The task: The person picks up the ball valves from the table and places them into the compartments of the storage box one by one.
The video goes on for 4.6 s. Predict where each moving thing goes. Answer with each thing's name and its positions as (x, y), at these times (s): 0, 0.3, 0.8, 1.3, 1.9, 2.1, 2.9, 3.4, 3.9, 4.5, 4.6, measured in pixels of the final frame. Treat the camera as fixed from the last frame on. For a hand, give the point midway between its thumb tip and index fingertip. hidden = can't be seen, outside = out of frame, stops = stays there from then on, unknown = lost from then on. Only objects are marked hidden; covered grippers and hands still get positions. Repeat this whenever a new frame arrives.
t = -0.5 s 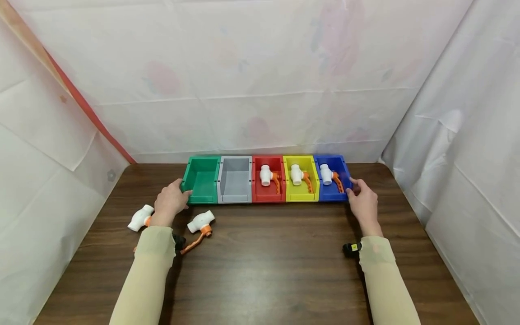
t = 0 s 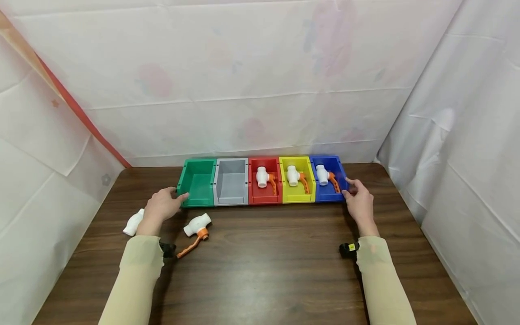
white ball valve with orange handle: (198, 227) (198, 227) (198, 227) (198, 227) (201, 226) (201, 227) (201, 227) (202, 221) (204, 209) (214, 190) (216, 187)
left hand: (172, 192) (172, 199) (179, 209) (191, 224) (193, 233) (193, 232) (194, 233) (194, 226) (199, 212) (209, 192) (211, 189)

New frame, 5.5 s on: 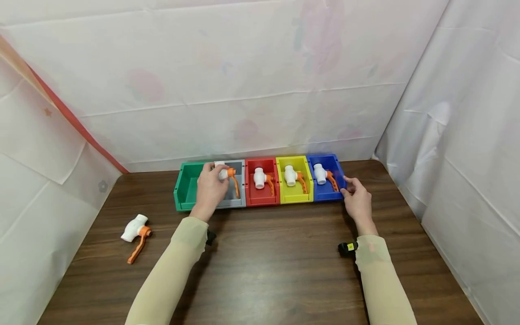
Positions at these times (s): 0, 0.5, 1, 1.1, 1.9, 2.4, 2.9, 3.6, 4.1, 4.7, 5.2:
left hand: (221, 174) (225, 176) (226, 176) (226, 176) (228, 180) (228, 181) (219, 183) (160, 197) (139, 217) (133, 230) (135, 231)

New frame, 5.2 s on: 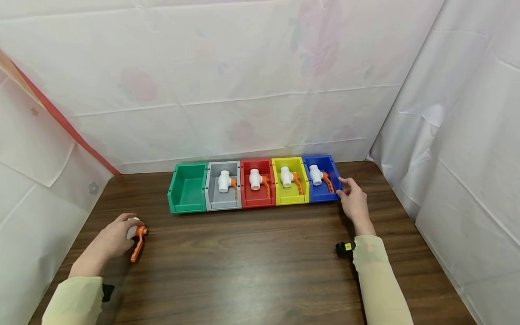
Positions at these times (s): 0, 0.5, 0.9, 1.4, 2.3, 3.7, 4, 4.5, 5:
white ball valve with orange handle: (135, 231) (134, 231) (135, 230) (140, 222) (150, 200) (188, 176) (194, 178) (196, 180) (197, 182)
left hand: (128, 234) (127, 234) (129, 233) (134, 224) (144, 202) (181, 178) (185, 179) (188, 181) (188, 184)

